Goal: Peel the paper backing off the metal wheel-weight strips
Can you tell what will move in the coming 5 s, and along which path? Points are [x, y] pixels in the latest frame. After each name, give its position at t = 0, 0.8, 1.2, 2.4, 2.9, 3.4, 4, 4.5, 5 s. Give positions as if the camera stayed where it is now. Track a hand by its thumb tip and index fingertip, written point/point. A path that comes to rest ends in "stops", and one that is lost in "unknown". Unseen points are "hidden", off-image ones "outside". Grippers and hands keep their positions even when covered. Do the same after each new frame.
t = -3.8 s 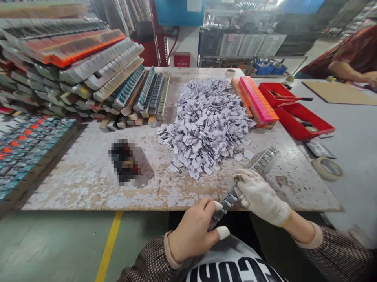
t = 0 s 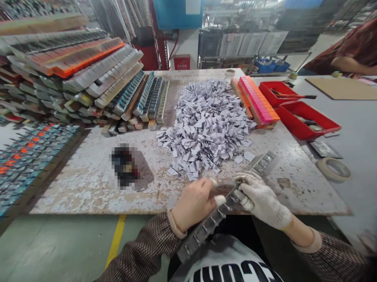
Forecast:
left hand: [221, 200]/[215, 190] [210, 171]/[206, 166] [204, 169]/[204, 170] [236, 219]/[219, 225] [239, 219]/[225, 226] [246, 230]/[228, 224] [226, 232]/[225, 213] [226, 233]/[224, 215] [225, 204]/[218, 195]
right hand: [238, 190]/[240, 193] [243, 192]/[246, 196] [243, 191]/[246, 194] [242, 208]/[240, 209] [257, 209]/[247, 194] unknown

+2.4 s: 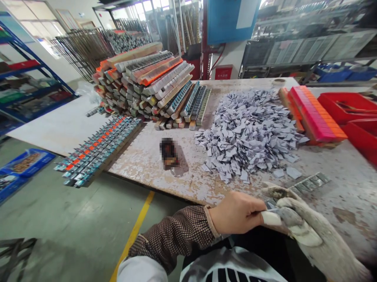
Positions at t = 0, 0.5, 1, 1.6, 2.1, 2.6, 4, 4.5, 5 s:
long grey slotted metal strip: [270, 205] [270, 205] [269, 206] [261, 206] [261, 205] [259, 207] [272, 204] [276, 203] [269, 205]
left hand: [270, 220]/[250, 218] [273, 221]/[256, 222] [280, 233]/[259, 222] [254, 232]/[255, 215] [253, 233]/[254, 216] [257, 206]/[249, 196] [268, 215]/[256, 219] [281, 224]/[264, 224] [283, 235]/[263, 232]
right hand: [277, 212]/[275, 213] [298, 213]/[286, 199] unknown

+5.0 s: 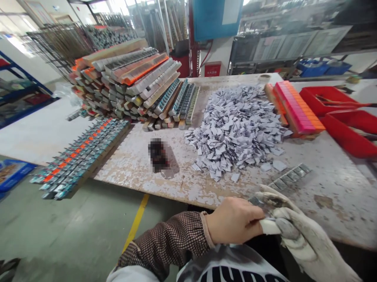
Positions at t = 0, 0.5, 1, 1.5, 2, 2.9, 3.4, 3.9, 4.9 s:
long grey slotted metal strip: [256, 201] [249, 202] [248, 201] [248, 203] [238, 211] [243, 214] [247, 216] [249, 205] [243, 204]
left hand: [270, 229]/[251, 228] [246, 228]/[243, 208] [240, 226]/[242, 210] [243, 227]/[242, 211] [239, 179]/[235, 174] [256, 198]/[243, 196] [272, 217]/[256, 216] [260, 210]/[250, 212] [241, 224]/[241, 206]
right hand: [278, 216]/[266, 199] [278, 188]/[277, 190] [278, 185]/[279, 191] [270, 185]/[269, 186] [267, 193]/[269, 195] unknown

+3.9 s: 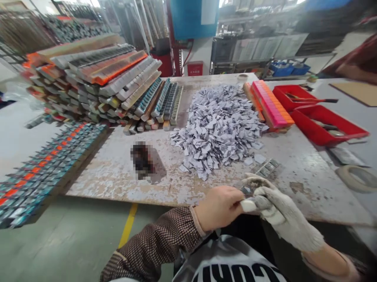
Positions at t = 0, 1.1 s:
left hand: [245, 206]/[237, 210] [230, 222]/[229, 204]
right hand: [262, 191]/[252, 187] [254, 174]/[253, 178]

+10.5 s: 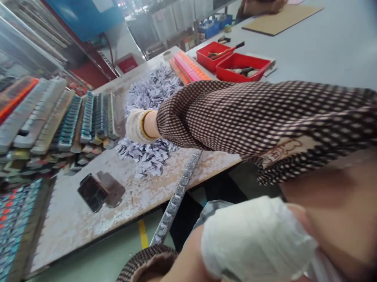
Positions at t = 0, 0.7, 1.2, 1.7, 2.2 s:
long grey slotted metal strip: [178, 193] [178, 193] [178, 193] [186, 177] [193, 171]

